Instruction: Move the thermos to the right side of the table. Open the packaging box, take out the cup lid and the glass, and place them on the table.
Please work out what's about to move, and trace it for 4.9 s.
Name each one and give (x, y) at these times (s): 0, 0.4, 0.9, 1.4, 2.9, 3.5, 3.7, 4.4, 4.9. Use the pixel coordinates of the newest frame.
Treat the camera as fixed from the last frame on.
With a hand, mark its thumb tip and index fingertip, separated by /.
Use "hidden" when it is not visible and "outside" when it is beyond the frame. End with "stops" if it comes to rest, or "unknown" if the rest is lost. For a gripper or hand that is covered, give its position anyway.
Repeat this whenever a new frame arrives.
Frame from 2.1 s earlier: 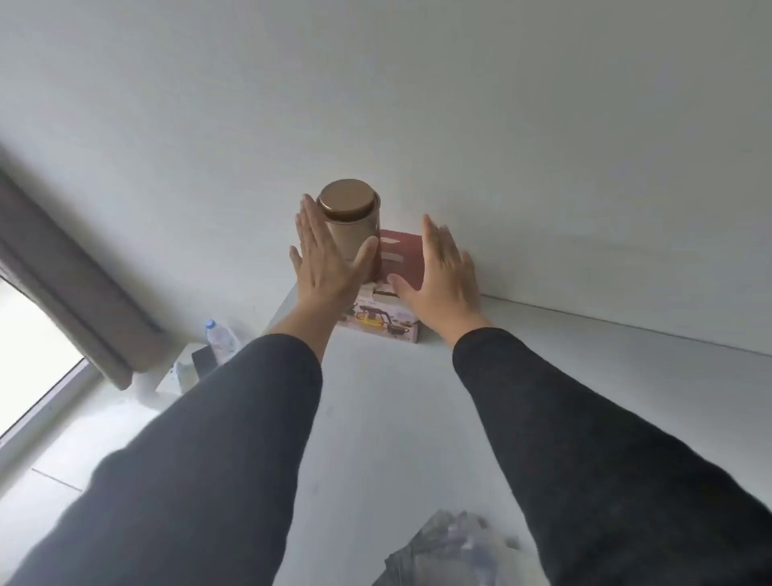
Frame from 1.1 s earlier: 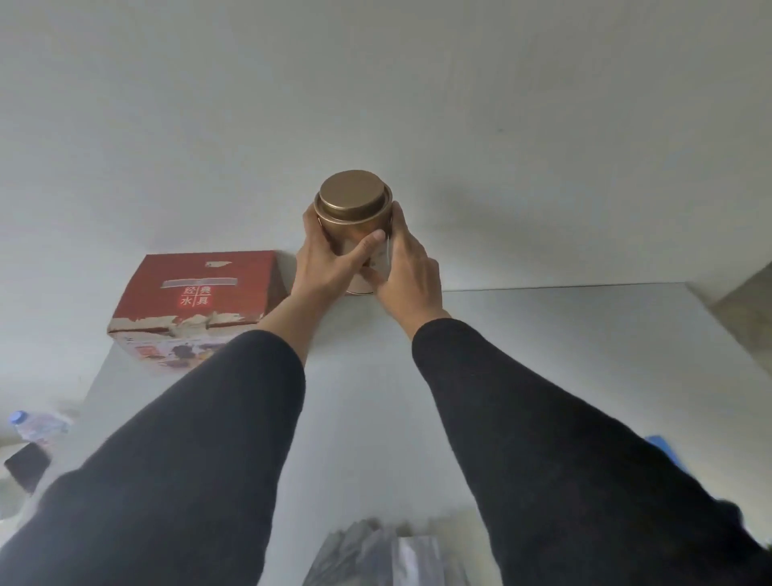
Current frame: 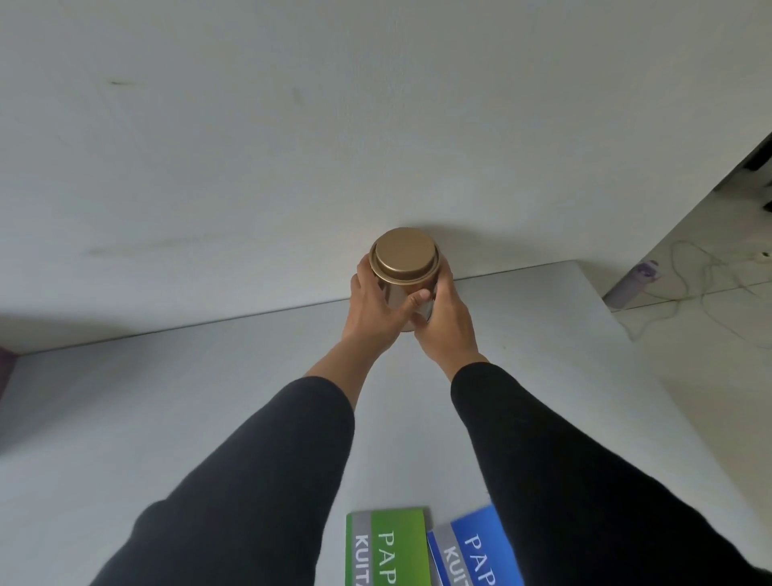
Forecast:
red cardboard packaging box: (5, 369) (5, 369) (5, 369) (5, 369) outside outside outside outside outside
left hand: (431, 292)/(379, 251) (422, 304)/(379, 265) (359, 284)/(308, 257) (140, 275)/(90, 250) outside outside outside outside outside
right hand: (403, 308)/(431, 252) (406, 312)/(433, 262) (420, 291)/(459, 232) (231, 289)/(267, 212) outside outside outside outside outside

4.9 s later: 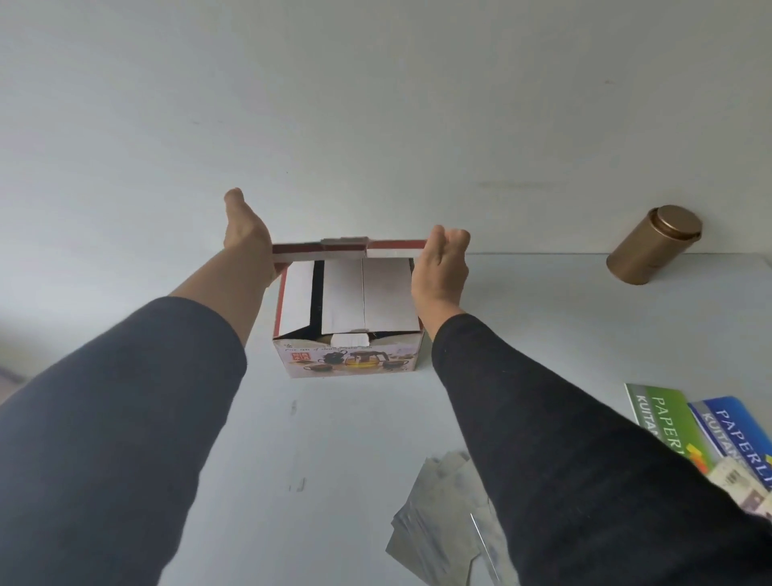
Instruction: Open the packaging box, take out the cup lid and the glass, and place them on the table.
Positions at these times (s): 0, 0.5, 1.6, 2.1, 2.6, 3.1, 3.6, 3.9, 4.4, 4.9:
round wooden cup lid: hidden hidden (386, 292) (382, 292) (380, 292) (380, 293) (387, 266) (431, 236) (559, 258) (567, 279)
round wooden cup lid: hidden hidden (325, 340) (325, 340) (341, 333) (342, 336) (342, 324) (351, 258) (479, 248) (514, 278)
left hand: (240, 191)/(263, 227) (333, 264)/(331, 232) (294, 278)/(275, 281) (348, 325)/(340, 304) (352, 337)/(355, 321) (341, 333)/(352, 320) (347, 310)/(337, 301) (338, 224)/(332, 230) (458, 228)/(450, 229) (501, 265)/(491, 262)
right hand: (439, 230)/(435, 242) (322, 311)/(319, 325) (409, 316)/(425, 304) (368, 325)/(376, 258) (367, 319)/(380, 257) (367, 321)/(379, 262) (369, 300)/(388, 232) (407, 274)/(438, 197) (538, 287)/(573, 223) (559, 294)/(575, 251)

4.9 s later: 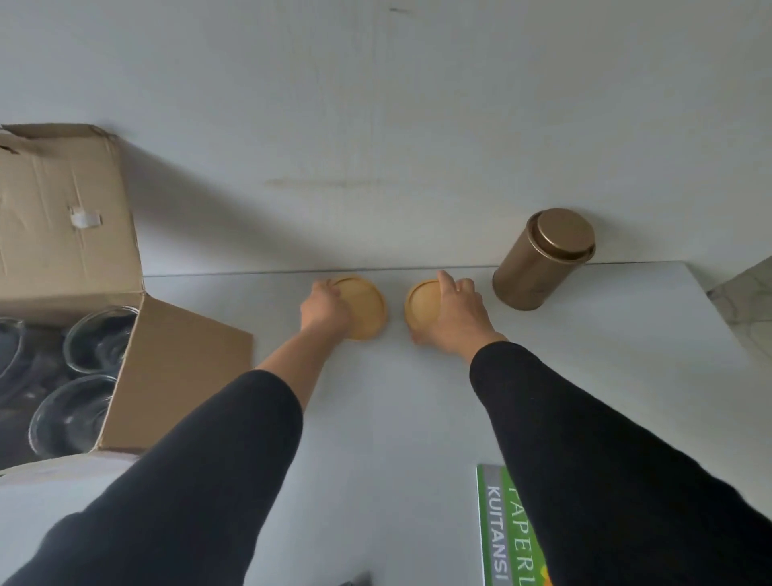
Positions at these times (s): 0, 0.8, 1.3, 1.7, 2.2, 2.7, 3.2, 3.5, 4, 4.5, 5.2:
round wooden cup lid: (432, 307) (425, 287) stops
round wooden cup lid: (356, 308) (358, 292) (362, 289) (361, 289) stops
glass cup with black handle: (75, 418) (75, 418) (75, 418) (75, 418) (68, 416) (60, 414) (92, 401) (40, 364) (340, 372) (441, 354) (438, 348)
left hand: (330, 294)/(327, 285) (385, 304)/(330, 260) (393, 300)/(339, 264) (382, 297)/(323, 259) (188, 252)/(140, 212) outside/(1, 326) outside outside (268, 375)/(262, 324) (351, 405)/(320, 366) (301, 356)/(289, 315)
right hand: (410, 333)/(440, 269) (404, 310)/(439, 259) (401, 305)/(441, 257) (409, 292)/(446, 245) (285, 266)/(339, 208) outside/(85, 392) (30, 428)/(135, 362) outside/(87, 340) (281, 393)/(367, 344) (411, 372)/(456, 336) (388, 322)/(438, 274)

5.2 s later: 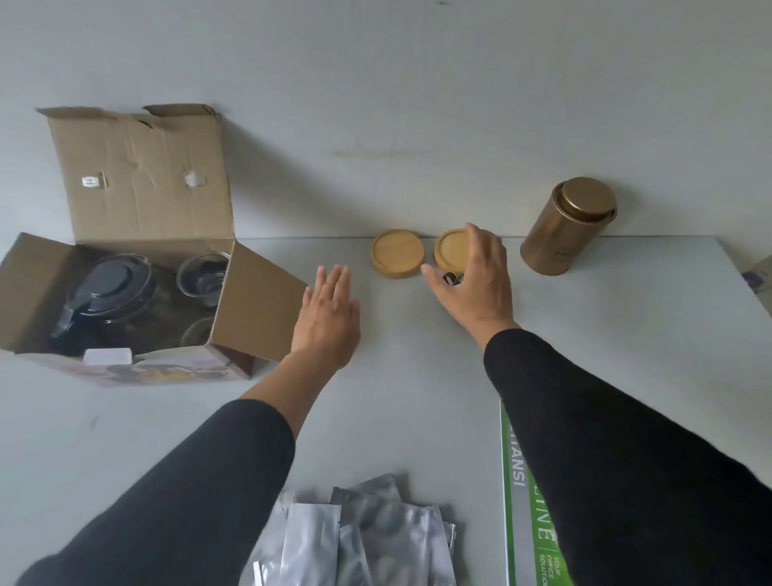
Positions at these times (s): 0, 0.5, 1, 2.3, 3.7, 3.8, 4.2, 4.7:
glass cup with black handle: (205, 277) (205, 277) (199, 276) (398, 302) stops
glass cup with black handle: (200, 333) (200, 333) (200, 333) (200, 333) hidden hidden (193, 318) (230, 266)
left hand: (353, 293)/(342, 262) (130, 268)/(116, 238) (122, 273)/(109, 243) (352, 343)/(329, 310) (114, 282)/(105, 252) (115, 283)/(105, 252) (114, 283)/(104, 253) (117, 249)/(128, 227)
right hand: (425, 267)/(469, 229) (179, 287)/(202, 239) (179, 294)/(213, 244) (372, 319)/(414, 285) (201, 327)/(206, 294) (199, 329)/(213, 289) (156, 343)/(184, 291) (183, 284)/(234, 233)

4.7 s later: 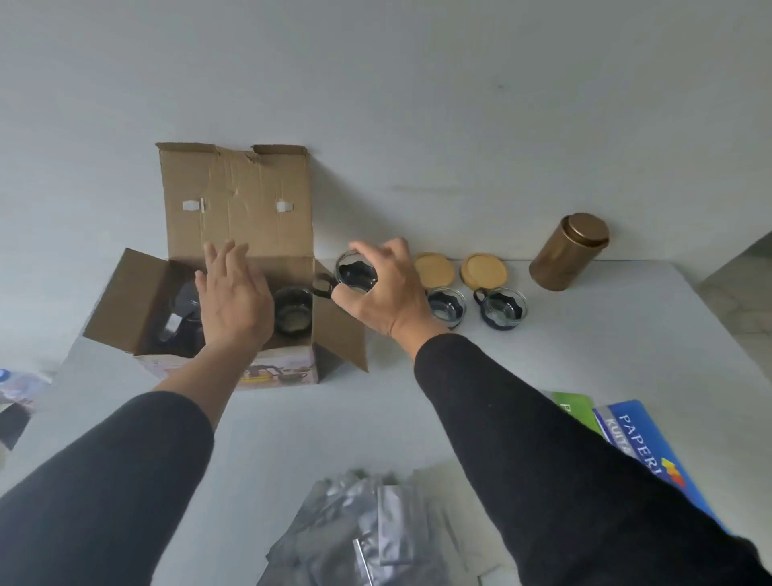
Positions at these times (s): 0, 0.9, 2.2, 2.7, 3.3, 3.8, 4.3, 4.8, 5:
glass cup with black handle: (356, 274) (519, 349) stops
glass cup with black handle: (293, 311) (293, 311) (287, 309) (291, 310) (348, 255) (459, 346) (456, 352) (465, 355) (465, 355)
left hand: (248, 261)/(246, 244) (455, 384)/(418, 348) (233, 279)/(220, 254) (233, 280)/(219, 252) (283, 248)/(261, 226) (416, 359)/(396, 331) (412, 373)/(394, 342) (317, 286)/(319, 262) (212, 272)/(210, 255)
right hand: (332, 286)/(348, 249) (498, 359)/(530, 323) (275, 318)/(294, 283) (283, 313)/(290, 276) (326, 282)/(361, 234) (445, 361)/(472, 323) (444, 369)/(469, 326) (370, 289)/(384, 281) (267, 304)/(272, 310)

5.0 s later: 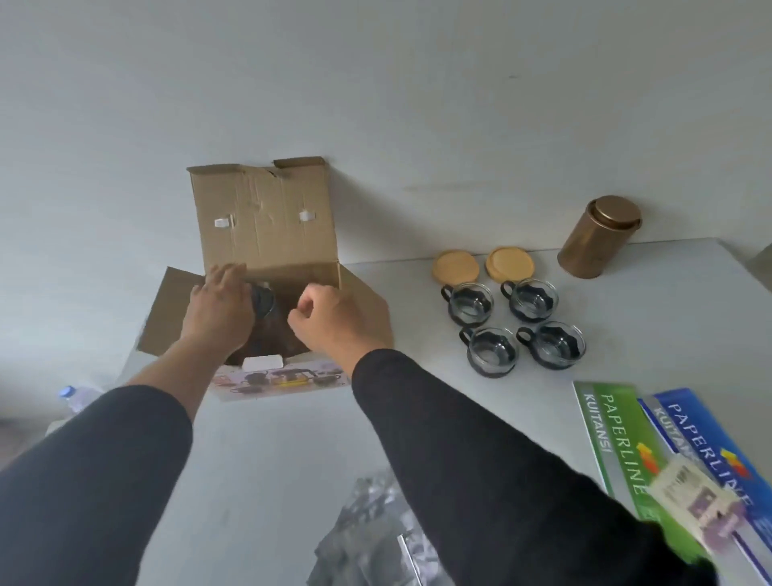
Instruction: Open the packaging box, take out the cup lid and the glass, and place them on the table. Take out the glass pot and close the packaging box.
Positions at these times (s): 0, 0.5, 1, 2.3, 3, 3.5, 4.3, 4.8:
red cardboard packaging box: (271, 314) (271, 314) (271, 314) (271, 314) (271, 314) (271, 314) (216, 325) (231, 324)
glass pot with black lid and handle: (252, 309) (241, 315) (245, 310) (414, 277) (414, 295) stops
left hand: (244, 283)/(241, 267) (195, 310)/(201, 287) (205, 313)/(205, 294) (314, 315)/(311, 349) (306, 318)/(304, 348) (222, 351)/(170, 320) (130, 320)/(128, 317) (163, 286)/(134, 264)
right hand: (296, 310)/(302, 315) (208, 330)/(241, 333) (212, 326)/(229, 337) (415, 271)/(410, 286) (425, 302)/(422, 322) (374, 319)/(379, 346) (280, 314)/(270, 309) (260, 267)/(290, 249)

